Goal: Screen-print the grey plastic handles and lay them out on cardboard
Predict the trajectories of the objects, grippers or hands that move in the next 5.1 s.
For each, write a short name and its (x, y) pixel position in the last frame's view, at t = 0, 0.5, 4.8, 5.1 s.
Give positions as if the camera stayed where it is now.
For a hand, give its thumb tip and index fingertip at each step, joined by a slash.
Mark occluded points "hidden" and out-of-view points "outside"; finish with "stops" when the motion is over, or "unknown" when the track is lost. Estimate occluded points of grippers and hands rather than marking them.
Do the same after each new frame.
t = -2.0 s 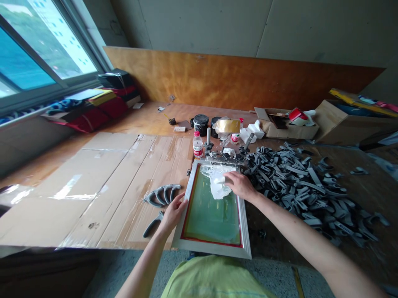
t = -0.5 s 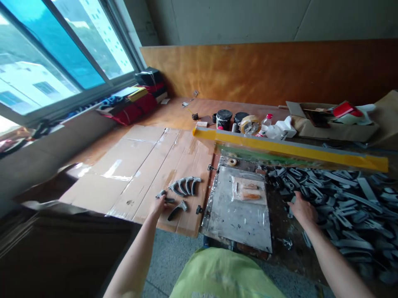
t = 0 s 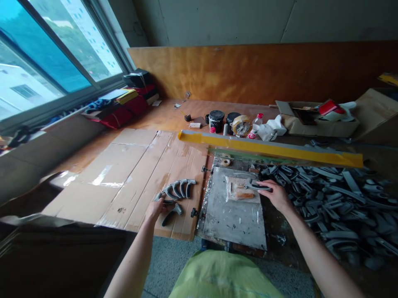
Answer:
white wiping cloth: hidden hidden (291, 198) (279, 204)
grey plastic handle: (260, 187) (240, 189) hidden (243, 188)
right hand: (259, 189)/(256, 183) (245, 191)/(239, 189) (299, 191)/(296, 190) (283, 200)/(284, 202)

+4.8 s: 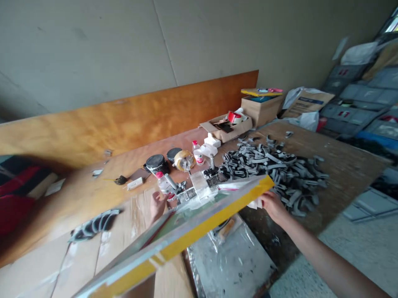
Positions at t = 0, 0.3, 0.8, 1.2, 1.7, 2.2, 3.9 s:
clear bottle with red cap: (165, 187) (159, 191) (149, 197) (158, 228) outside outside (141, 212)
white wiping cloth: (255, 203) (252, 215) (248, 223) (230, 232) (222, 247) (219, 249) (230, 247)
right hand: (255, 194)/(253, 193) (252, 210)/(254, 209) (249, 219)/(249, 216) (231, 230)/(226, 220) (221, 250)/(213, 240) (217, 248)/(209, 238) (231, 240)/(228, 234)

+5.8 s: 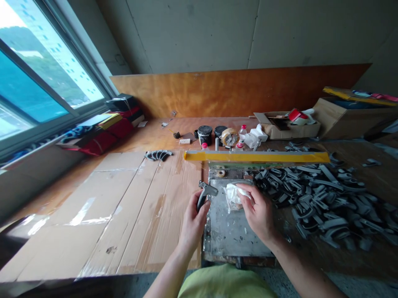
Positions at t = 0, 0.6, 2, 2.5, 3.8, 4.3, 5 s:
aluminium screen-printing frame with green mesh: (250, 161) (250, 161) (250, 161) (250, 161) (250, 161) (252, 161) (235, 217)
white wiping cloth: (235, 195) (219, 204) (245, 201) (279, 168) hidden hidden hidden
grey plastic handle: (205, 194) (214, 210) (230, 211) (249, 207) (281, 217) (283, 225) (283, 225)
left hand: (208, 199)/(206, 195) (223, 214)/(218, 209) (235, 212)/(230, 210) (259, 205)/(246, 205) (295, 220)/(288, 215) (203, 169)/(201, 169) (206, 215)/(202, 205)
right hand: (243, 195)/(236, 188) (219, 200)/(221, 202) (249, 201)/(247, 201) (280, 166)/(279, 166) (270, 175)/(266, 174) (284, 171)/(277, 169) (241, 179)/(240, 177)

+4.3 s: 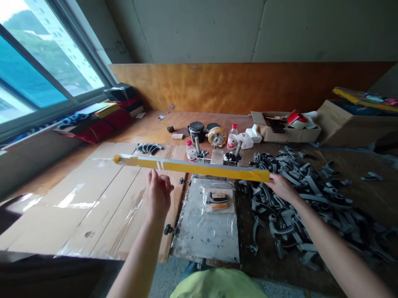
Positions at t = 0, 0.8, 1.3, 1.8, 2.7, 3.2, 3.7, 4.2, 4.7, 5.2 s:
aluminium screen-printing frame with green mesh: (199, 170) (191, 222) (188, 220) (182, 219) (186, 220) (187, 221) (183, 188) (185, 171) stops
small ink-covered squeegee: hidden (215, 177) (216, 179) (212, 182) (216, 193) (212, 183) hidden hidden hidden hidden
grey plastic handle: (217, 199) (217, 199) (217, 199) (217, 199) (217, 199) (217, 199) (217, 199) (188, 215) (153, 212) (152, 216)
grey plastic handle: hidden hidden hidden hidden hidden hidden hidden hidden (265, 202) (216, 198)
left hand: (164, 171)/(167, 169) (174, 214)/(177, 203) (173, 215)/(177, 204) (173, 215)/(177, 204) (174, 214)/(176, 204) (173, 214)/(176, 204) (149, 171)/(166, 173) (191, 213)/(198, 221) (158, 215)/(155, 223) (154, 174)/(161, 174)
right hand: (262, 178)/(256, 176) (218, 182)/(217, 180) (222, 183)/(221, 184) (211, 188)/(214, 184) (219, 196)/(217, 199) (213, 189)/(210, 182) (235, 186)/(235, 185) (199, 223)/(196, 220) (264, 211)/(259, 206) (216, 205)/(214, 194)

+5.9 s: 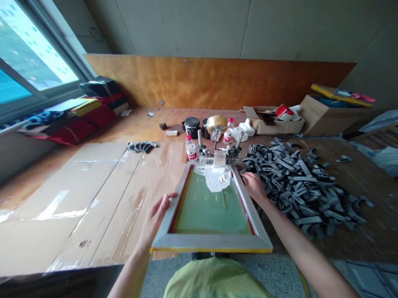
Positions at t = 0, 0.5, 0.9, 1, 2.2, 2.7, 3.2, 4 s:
aluminium screen-printing frame with green mesh: (211, 204) (210, 207) (210, 207) (210, 208) (215, 152) (215, 152) (215, 152) (216, 196)
small ink-covered squeegee: hidden (217, 177) (221, 185) (216, 186) hidden hidden hidden hidden
grey plastic handle: hidden hidden hidden hidden (207, 193) (190, 202) (159, 218) (159, 218)
grey plastic handle: hidden hidden hidden hidden hidden (280, 179) (233, 183) hidden
left hand: (169, 197)/(176, 195) (183, 212)/(180, 203) (183, 212)/(181, 205) (183, 212)/(181, 205) (201, 197)/(207, 201) unknown

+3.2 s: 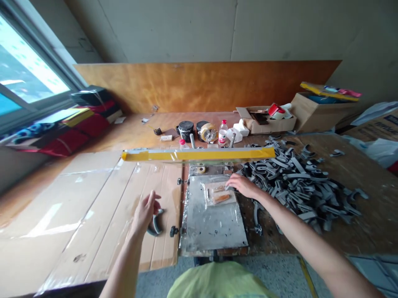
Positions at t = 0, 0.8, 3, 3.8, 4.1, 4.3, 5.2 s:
aluminium screen-printing frame with green mesh: (202, 157) (203, 201) (201, 157) (201, 157) (201, 157) (201, 157) (205, 212)
grey plastic handle: (229, 185) hidden (213, 188) (167, 215) (136, 234) stops
grey plastic handle: hidden hidden hidden (263, 176) (222, 191) (217, 193) hidden
right hand: (231, 183)/(227, 186) (237, 181)/(229, 177) (216, 197)/(216, 195) (259, 177)/(258, 173) (229, 192)/(225, 191) (222, 194)/(217, 191) (214, 178)/(212, 174)

